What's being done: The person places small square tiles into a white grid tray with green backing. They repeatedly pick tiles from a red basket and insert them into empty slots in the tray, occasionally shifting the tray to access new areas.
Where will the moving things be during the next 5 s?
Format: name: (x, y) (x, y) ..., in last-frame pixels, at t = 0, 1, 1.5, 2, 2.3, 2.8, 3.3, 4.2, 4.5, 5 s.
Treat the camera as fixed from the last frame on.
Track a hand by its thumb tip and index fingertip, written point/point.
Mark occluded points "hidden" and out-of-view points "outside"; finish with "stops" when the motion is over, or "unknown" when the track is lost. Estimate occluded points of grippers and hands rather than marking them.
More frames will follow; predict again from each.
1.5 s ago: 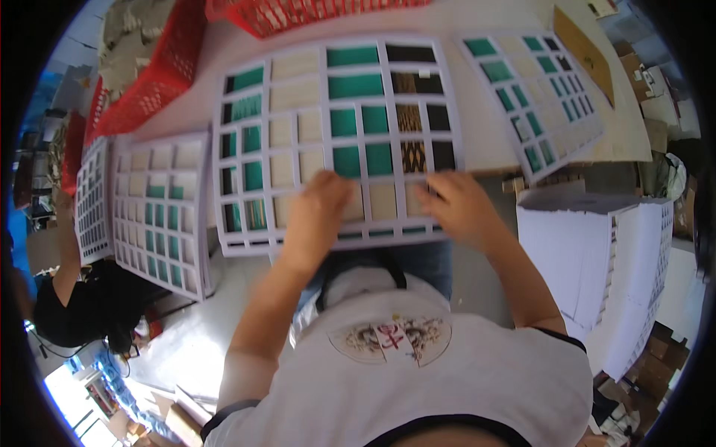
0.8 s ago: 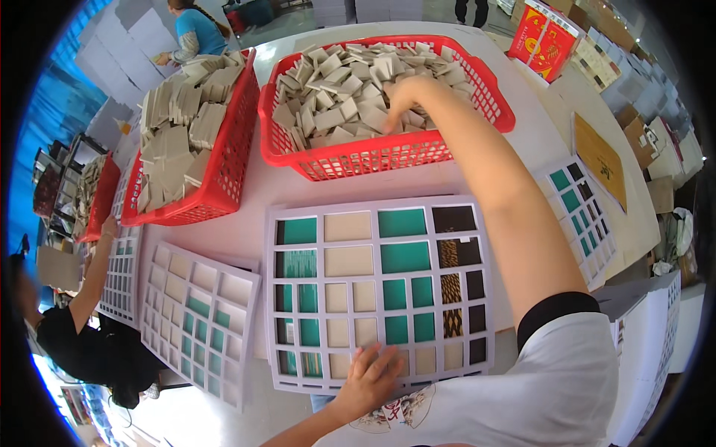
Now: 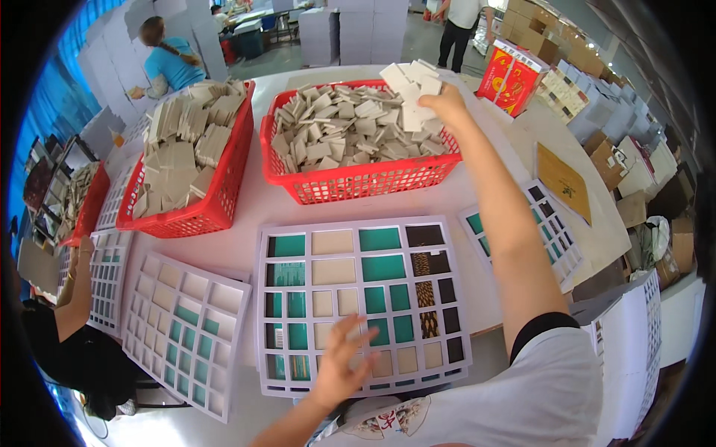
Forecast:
white grid tray with green backing: (360, 302) (360, 302) (360, 302) (360, 302) (360, 302) (360, 302) (402, 297) (523, 234) (534, 236) (539, 239)
bunch of beige tiles: (412, 92) (361, 303) (367, 326) (360, 337) (359, 336) (352, 348) (271, 374) (284, 374) (260, 376) (251, 385)
small beige tile: hidden hidden (421, 284) (452, 340) (449, 342) (448, 342) (501, 315) hidden hidden hidden
small beige tile: hidden hidden (400, 295) (475, 299) (475, 299) (475, 299) hidden hidden hidden hidden
left hand: (374, 358)/(376, 332) (381, 315)/(370, 296) (390, 335)/(377, 308) (381, 341)/(370, 317) (380, 341)/(368, 318) (371, 353)/(358, 330) (292, 377)/(270, 352) (302, 380)/(281, 358) (277, 385)/(257, 362) (267, 390)/(244, 368)
right hand: (417, 101)/(416, 88) (368, 327)/(374, 286) (435, 287)/(433, 283) (462, 330)/(454, 328) (460, 337)/(453, 331) (475, 292)/(482, 286) (493, 278)/(497, 273) (534, 258)/(537, 230) (475, 239)/(486, 231) (513, 275)/(514, 257)

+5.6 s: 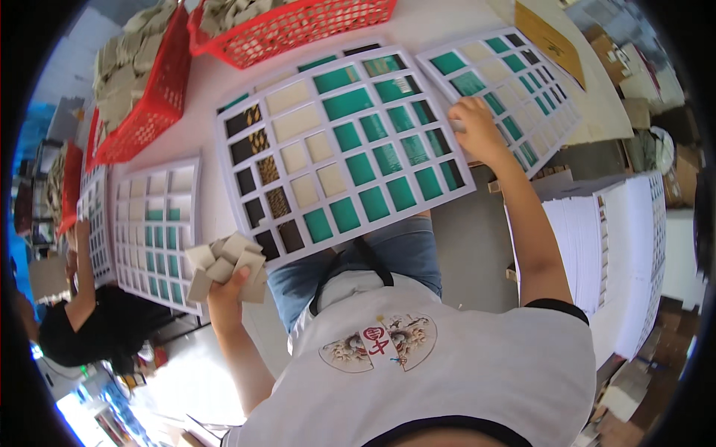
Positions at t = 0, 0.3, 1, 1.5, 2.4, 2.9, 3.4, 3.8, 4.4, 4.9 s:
bunch of beige tiles: (227, 266) (276, 279) (289, 272) (292, 261) (316, 255) (323, 238) (333, 245) (287, 255) (335, 239) (359, 241)
small beige tile: (456, 125) (463, 137) (295, 211) stops
small beige tile: hidden hidden hidden hidden (331, 195) (345, 180) (355, 199) stops
small beige tile: hidden hidden hidden hidden (320, 219) (326, 201) stops
left hand: (246, 271)/(230, 249) (293, 288)/(276, 258) (308, 285)/(294, 257) (309, 274)/(289, 244) (322, 273)/(317, 246) (327, 255)/(321, 229) (334, 258)/(329, 235) (301, 264)/(290, 246) (345, 239)/(341, 221) (369, 247)/(367, 227)
right hand: (459, 127)/(452, 114) (467, 129)/(470, 121) (306, 203)/(303, 195) (317, 214)/(308, 204) (336, 183)/(331, 174) (351, 171)/(345, 165) (369, 217)/(357, 199) (346, 232)/(325, 213) (392, 181)/(389, 170) (387, 216)/(384, 195)

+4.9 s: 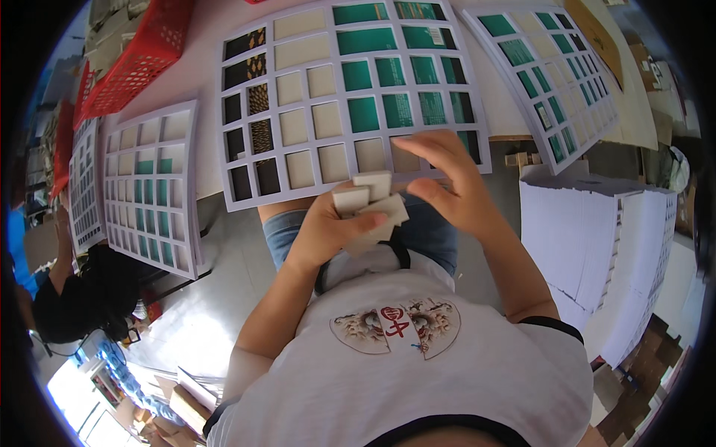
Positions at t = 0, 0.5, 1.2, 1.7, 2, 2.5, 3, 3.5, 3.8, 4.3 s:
white grid tray with green backing: (339, 92) (339, 92) (339, 92) (339, 92) (346, 89) (532, 54) (543, 59) stops
bunch of beige tiles: (370, 207) (391, 217) (402, 231) (389, 218) (291, 218) (220, 218) (263, 208) (356, 179) (321, 198) (312, 209)
small beige tile: (300, 169) (300, 169) (300, 169) (300, 169) (300, 169) (551, 105) hidden hidden hidden hidden
small beige tile: (370, 155) (370, 155) (370, 155) (370, 155) (370, 155) (602, 106) hidden hidden hidden hidden
small beige tile: (333, 163) (333, 163) (333, 163) (333, 163) (333, 163) (578, 105) hidden hidden hidden hidden
small beige tile: (405, 155) (405, 155) (405, 155) (405, 155) (405, 155) (621, 107) hidden hidden hidden hidden
small beige tile: hidden (439, 151) (436, 150) (436, 150) (436, 150) (637, 108) hidden hidden hidden hidden
small beige tile: hidden hidden (476, 125) (465, 147) (465, 149) (647, 109) hidden hidden hidden hidden
small beige tile: hidden hidden hidden hidden hidden hidden hidden (361, 154) (318, 176) (305, 146)
left hand: (381, 216)/(381, 190) (404, 224)/(408, 196) (411, 237)/(417, 207) (399, 215)/(403, 183) (288, 212)/(281, 174) (208, 209)/(188, 184) (258, 200)/(241, 172) (363, 171)/(347, 134) (324, 191)/(306, 162) (315, 198)/(304, 170)
right hand: (408, 183)/(407, 158) (448, 146)/(444, 137) (477, 128)/(476, 121) (471, 163)/(470, 145) (472, 168)/(476, 164) (650, 123)/(644, 114) (617, 115)/(616, 118) (375, 160)/(371, 140) (333, 173)/(328, 156) (326, 137)/(311, 128)

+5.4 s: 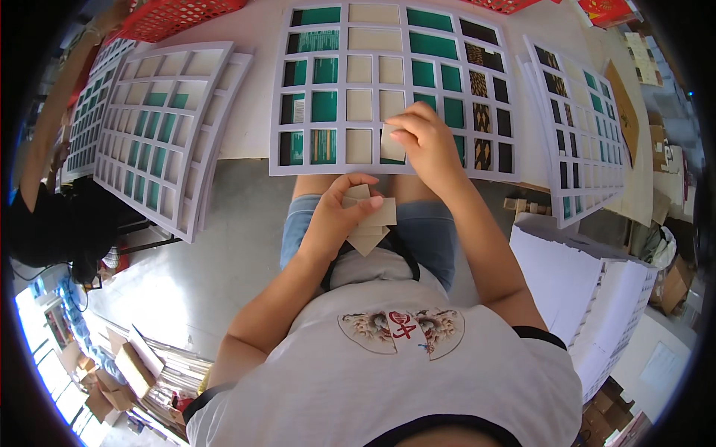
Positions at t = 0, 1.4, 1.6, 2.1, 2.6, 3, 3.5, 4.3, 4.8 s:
bunch of beige tiles: (369, 219) (380, 204) (401, 209) (406, 200) (409, 183) (458, 160) (470, 156) (439, 154) hidden
small beige tile: (393, 142) (377, 141) stops
small beige tile: hidden hidden hidden (411, 213) (426, 209) (499, 161) (491, 175) (481, 183) hidden
left hand: (377, 199)/(373, 183) (387, 178)/(383, 161) (409, 191)/(406, 171) (414, 193)/(409, 163) (428, 187)/(420, 155) (467, 163)/(459, 127) (474, 161)/(472, 137) (437, 163)/(441, 131) (136, 234)/(149, 237)
right hand: (396, 137)/(391, 124) (414, 194)/(422, 175) (411, 195)/(420, 180) (443, 144)/(436, 136) (449, 207)/(451, 187) (512, 160)/(510, 150) (500, 182)/(505, 168) (470, 159)/(471, 151) (470, 170)/(473, 158)

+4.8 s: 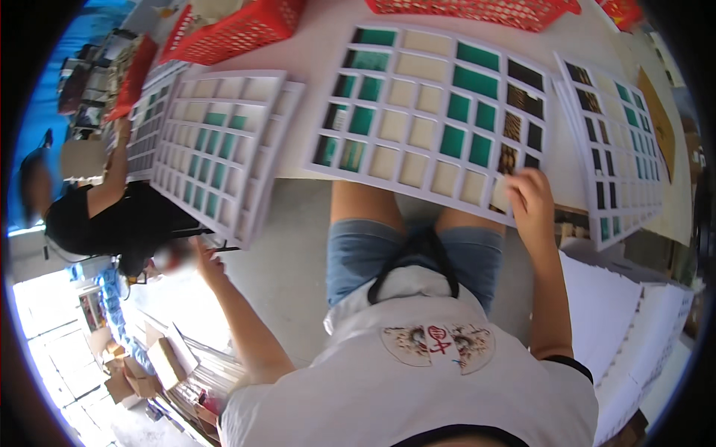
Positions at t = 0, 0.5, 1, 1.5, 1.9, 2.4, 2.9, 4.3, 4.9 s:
white grid tray with pale green backing: (210, 148) (211, 142) (225, 147) (431, 112) (438, 107) stops
bunch of beige tiles: hidden hidden hidden hidden hidden outside outside (401, 150) (378, 147)
small beige tile: (502, 192) (499, 168) (500, 170) hidden hidden hidden hidden hidden hidden
left hand: (192, 239)/(204, 243) (204, 211)/(205, 228) (214, 231)/(221, 228) (428, 244)/(439, 237) (342, 5)/outside outside outside (390, 147)/(403, 126) (370, 150)/(376, 122)
right hand: (510, 193)/(512, 181) (500, 197)/(505, 170) (495, 197)/(509, 174) (538, 161)/(539, 134) outside outside outside (430, 147)/(430, 140) (414, 139)/(422, 129)

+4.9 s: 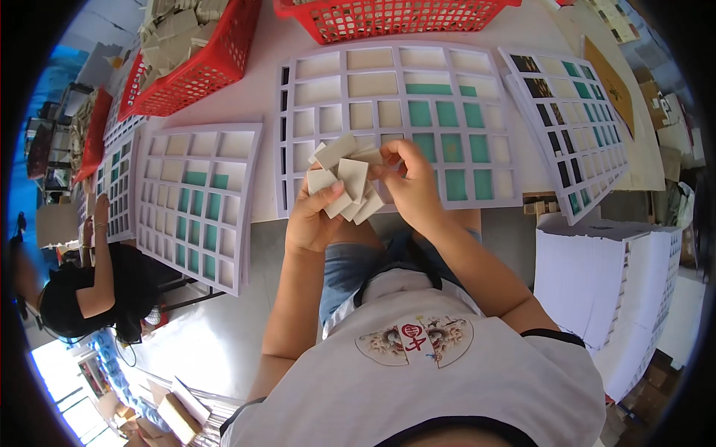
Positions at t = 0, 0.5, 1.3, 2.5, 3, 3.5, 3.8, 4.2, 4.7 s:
bunch of beige tiles: (345, 179) (316, 211) (338, 240) (344, 236) (384, 252) (401, 233) (400, 233) (426, 251) (421, 235)
small beige tile: (367, 160) (390, 166) (365, 186) stops
small beige tile: hidden hidden hidden hidden (431, 162) (427, 185) stops
small beige tile: hidden hidden hidden hidden (374, 218) (388, 198) (389, 199) (426, 217) (453, 184)
left hand: (339, 185)/(339, 155) (311, 218)/(317, 182) (337, 247)/(335, 214) (342, 242)/(340, 211) (388, 262)/(392, 229) (408, 241)/(406, 209) (410, 243)/(409, 212) (433, 266)/(439, 235) (427, 237)/(428, 208)
right hand: (378, 165)/(384, 154) (398, 168)/(399, 153) (413, 172)/(413, 164) (373, 209)/(363, 186) (440, 166)/(434, 151) (433, 184)/(426, 171) (438, 213)/(433, 196) (438, 201)/(434, 194) (464, 184)/(459, 175)

